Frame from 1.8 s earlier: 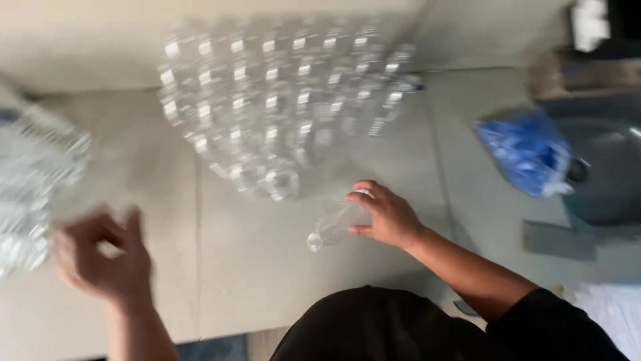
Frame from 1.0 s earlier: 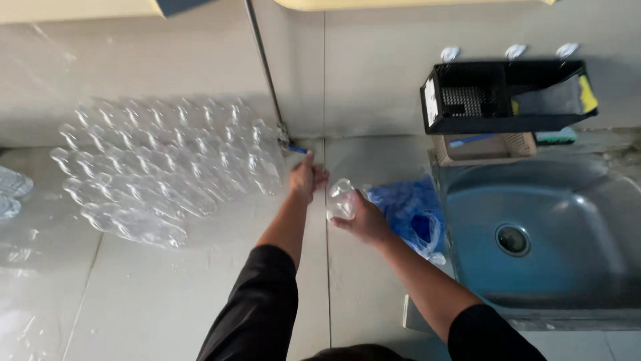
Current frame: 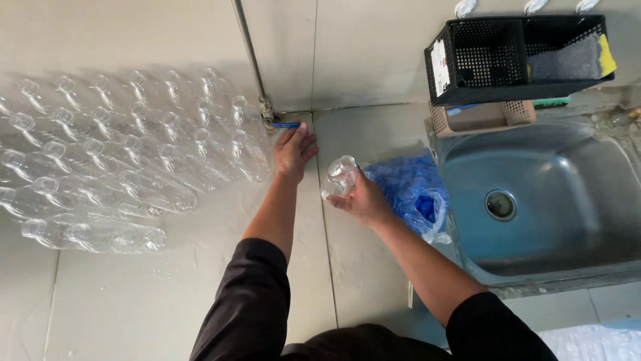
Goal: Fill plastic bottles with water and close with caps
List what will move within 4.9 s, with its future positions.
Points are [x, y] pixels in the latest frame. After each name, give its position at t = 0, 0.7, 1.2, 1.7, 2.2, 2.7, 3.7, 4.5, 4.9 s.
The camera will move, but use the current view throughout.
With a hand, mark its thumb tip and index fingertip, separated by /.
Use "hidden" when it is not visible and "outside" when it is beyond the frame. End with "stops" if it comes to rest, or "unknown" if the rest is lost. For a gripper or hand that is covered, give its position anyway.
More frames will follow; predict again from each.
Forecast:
left hand: [305, 122]/[303, 126] [304, 123]/[296, 119] [302, 124]/[296, 119] [301, 125]/[295, 119] [300, 126]/[293, 120] [304, 134]/[300, 124] [289, 119]/[301, 124] [293, 122]/[306, 130] [294, 123]/[302, 137]
right hand: [329, 198]/[341, 174] [327, 199]/[340, 172] [327, 196]/[339, 171] [324, 198]/[338, 172] [324, 201]/[336, 175] [353, 235]/[368, 196] [416, 311]/[432, 280] [419, 301]/[435, 272] [418, 309]/[434, 280]

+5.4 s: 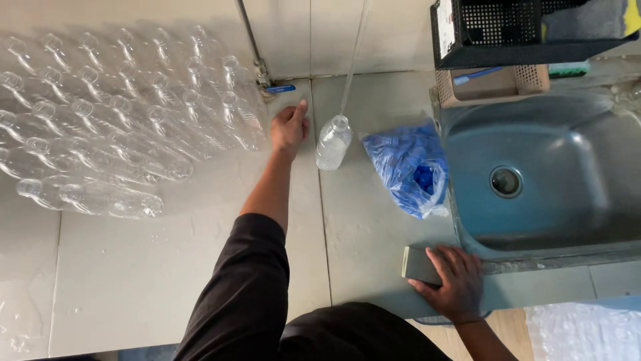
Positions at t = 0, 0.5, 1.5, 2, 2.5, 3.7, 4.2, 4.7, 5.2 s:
blue bottle cap: hidden hidden hidden hidden [431, 181] [462, 206] [469, 215] stops
left hand: [304, 101]/[305, 122] [307, 107]/[308, 117] [289, 86]/[303, 109] [289, 87]/[301, 109] [289, 87]/[300, 108] [292, 83]/[299, 93] [290, 82]/[299, 91] [290, 81]/[298, 92] [296, 85]/[298, 95]
right hand: [412, 279]/[430, 252] [413, 280]/[430, 251] [411, 282]/[431, 252] [431, 201]/[432, 190] [430, 183]/[434, 176] [468, 203]/[468, 195] [472, 210]/[469, 202] [471, 214]/[469, 205] [474, 215]/[471, 206]

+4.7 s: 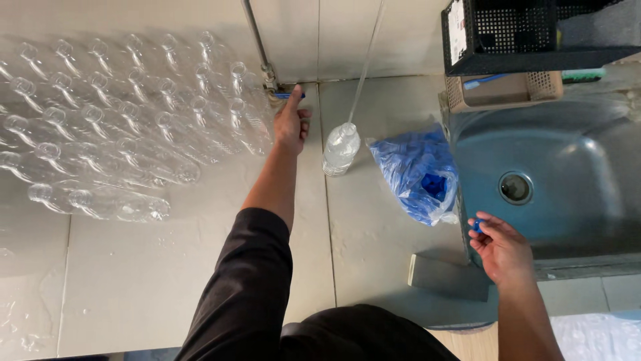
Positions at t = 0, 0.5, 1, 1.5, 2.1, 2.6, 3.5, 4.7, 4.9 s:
blue bottle cap: [477, 226] [480, 225] [481, 226] [481, 224] [481, 227] [482, 226] [487, 225] [489, 225] [498, 214]
left hand: [298, 87]/[305, 97] [303, 90]/[306, 100] [300, 89]/[305, 100] [301, 88]/[303, 102] [302, 89]/[305, 97] [307, 93]/[307, 102] [305, 90]/[308, 102] [309, 96]/[311, 100] [307, 100]/[311, 113]
right hand: [480, 223]/[479, 213] [484, 224]/[481, 213] [485, 222]/[482, 212] [485, 221]/[482, 211] [485, 224]/[483, 215] [487, 224]/[485, 215] [493, 220]/[488, 215] [498, 219]/[491, 215] [511, 199]/[487, 206]

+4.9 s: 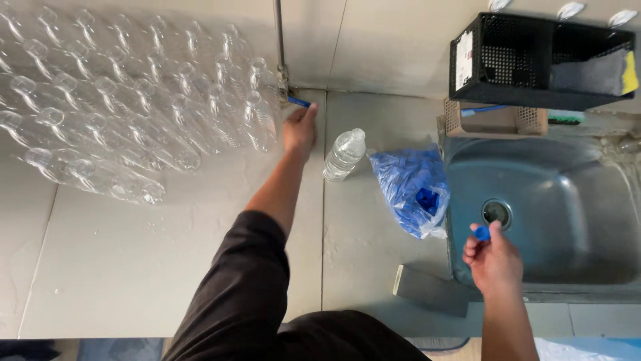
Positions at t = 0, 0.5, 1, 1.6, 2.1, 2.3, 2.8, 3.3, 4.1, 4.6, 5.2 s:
clear plastic bottle: [345, 155] [346, 148] [351, 149] [350, 150] [340, 209] [331, 218] [285, 271] [230, 249] [250, 249] [294, 228] [228, 262]
blue bottle cap: [482, 234] [360, 135] [350, 139] [352, 136] [351, 182] [351, 191] [294, 275] hidden hidden hidden [219, 276]
left hand: [314, 105]/[316, 118] [367, 168]/[342, 119] [367, 168]/[354, 134] [366, 170]/[356, 138] [361, 224]/[364, 187] [354, 236]/[352, 199] [276, 281]/[299, 242] [189, 229]/[201, 231] [163, 243]/[216, 222] [255, 225]/[267, 239] [249, 280]/[219, 243]
right hand: [495, 221]/[473, 226] [365, 145]/[357, 129] [357, 148]/[354, 136] [342, 152]/[371, 133] [349, 190]/[377, 174] [337, 187]/[371, 189] [289, 261]/[331, 257] [245, 237]/[281, 257] [272, 206]/[310, 222] [310, 177]/[339, 195] [199, 239]/[249, 235]

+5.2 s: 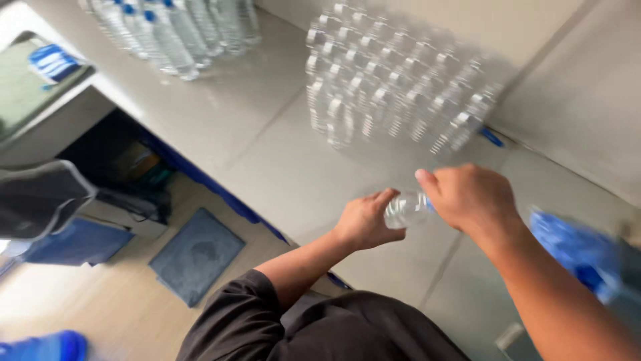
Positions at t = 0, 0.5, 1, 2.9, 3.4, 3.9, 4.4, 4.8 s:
clear plastic bottle: [406, 210] [219, 41] [220, 43] [220, 43] [220, 43] [220, 43] hidden hidden
clear plastic bottle: [340, 123] [340, 123] [340, 123] [340, 123] [342, 126] [506, 210] [531, 190] [533, 189]
blue bottle cap: [429, 204] [217, 17] [209, 11] [209, 11] [209, 11] [209, 11] hidden hidden
left hand: [406, 235]/[396, 196] [231, 52]/[211, 42] [231, 64]/[219, 73] unknown
right hand: [423, 173]/[446, 196] [392, 235]/[407, 250] [381, 253]/[394, 267] [378, 257]/[386, 268] [458, 277]/[466, 287] [515, 238]/[529, 203] [513, 195]/[541, 176] [511, 190]/[545, 176]

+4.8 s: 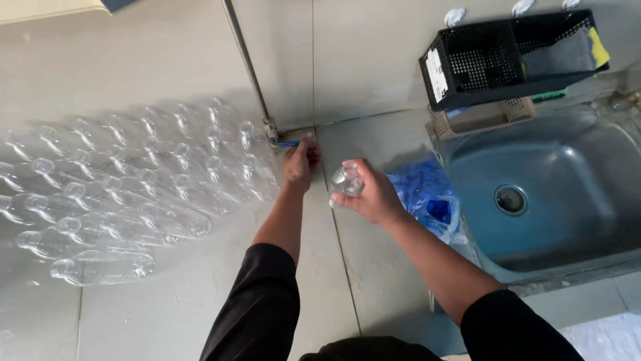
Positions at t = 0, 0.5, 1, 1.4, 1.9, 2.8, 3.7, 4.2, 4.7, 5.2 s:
left hand: [312, 134]/[315, 145] [306, 132]/[308, 146] [301, 131]/[308, 143] [297, 131]/[306, 142] [290, 132]/[302, 134] [291, 134]/[300, 140] [289, 132]/[301, 134] stops

